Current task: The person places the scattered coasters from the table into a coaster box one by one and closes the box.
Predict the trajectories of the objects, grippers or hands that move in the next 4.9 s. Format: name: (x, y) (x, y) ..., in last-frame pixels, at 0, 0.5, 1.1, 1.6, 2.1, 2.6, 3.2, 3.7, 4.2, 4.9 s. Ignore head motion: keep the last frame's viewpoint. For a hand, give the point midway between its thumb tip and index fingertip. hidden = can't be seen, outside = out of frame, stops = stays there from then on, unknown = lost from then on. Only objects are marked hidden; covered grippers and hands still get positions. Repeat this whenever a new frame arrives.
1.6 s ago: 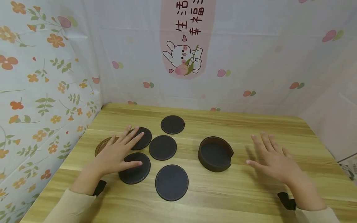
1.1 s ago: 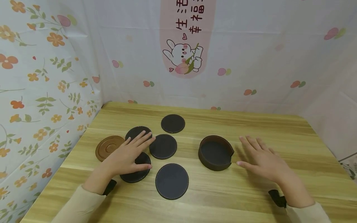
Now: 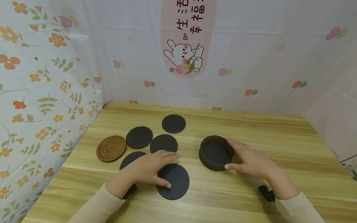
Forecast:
round black coaster: (173, 181) (173, 181) (173, 182) (172, 179) (175, 175) (181, 169) (190, 162) (202, 152) (212, 149) (218, 150)
left hand: (177, 172) (184, 182) (181, 186) (180, 183) (182, 178) (187, 173) (196, 165) (208, 154) (217, 151) (223, 152)

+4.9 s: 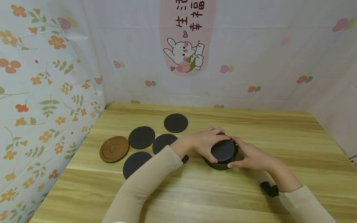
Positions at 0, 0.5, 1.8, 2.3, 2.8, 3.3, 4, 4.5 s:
round black coaster: (136, 164) (136, 164) (136, 164) (136, 164) (136, 164) (136, 164) (140, 169) (142, 169)
left hand: (226, 151) (227, 151) (180, 142) (163, 147) (152, 155) (146, 163) (144, 168) (145, 168)

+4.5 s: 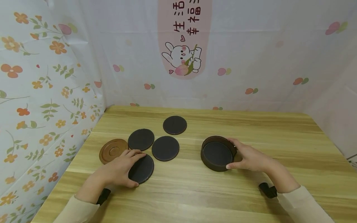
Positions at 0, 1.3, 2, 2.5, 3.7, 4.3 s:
round black coaster: (139, 169) (149, 167) (159, 164) (168, 162) (194, 154) (207, 152)
left hand: (144, 169) (154, 168) (164, 165) (173, 164) (198, 156) (211, 154)

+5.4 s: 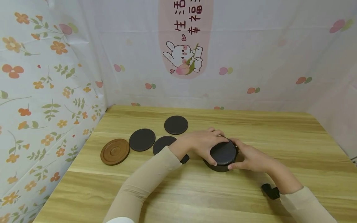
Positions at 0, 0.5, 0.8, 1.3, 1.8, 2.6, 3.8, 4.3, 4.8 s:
round black coaster: (165, 146) (165, 146) (165, 146) (165, 146) (165, 146) (165, 146) (170, 151) (169, 151) (176, 151)
left hand: (225, 153) (226, 154) (224, 153) (212, 149) (192, 145) (173, 145) (172, 150) (173, 150) (176, 151)

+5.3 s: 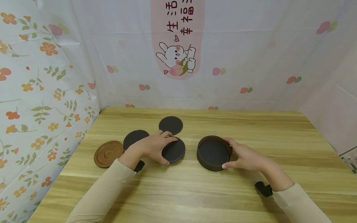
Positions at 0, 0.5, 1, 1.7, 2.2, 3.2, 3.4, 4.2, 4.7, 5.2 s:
round black coaster: (172, 150) (179, 148) (186, 147) (201, 147) (209, 148) (216, 150) (217, 150) (213, 152) stops
left hand: (176, 152) (182, 151) (190, 150) (204, 149) (212, 150) (219, 153) (220, 153) (207, 143) (190, 133) (179, 125)

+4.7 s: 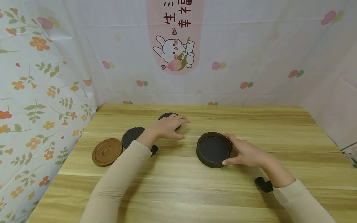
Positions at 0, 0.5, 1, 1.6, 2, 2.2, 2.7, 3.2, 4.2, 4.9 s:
round black coaster: (170, 121) (170, 121) (170, 121) (171, 122) (171, 123) (171, 123) (171, 123) (170, 125) (174, 129) (182, 132)
left hand: (190, 130) (178, 122) (174, 120) (175, 122) (175, 123) (175, 123) (174, 124) (174, 125) (178, 129) (185, 133)

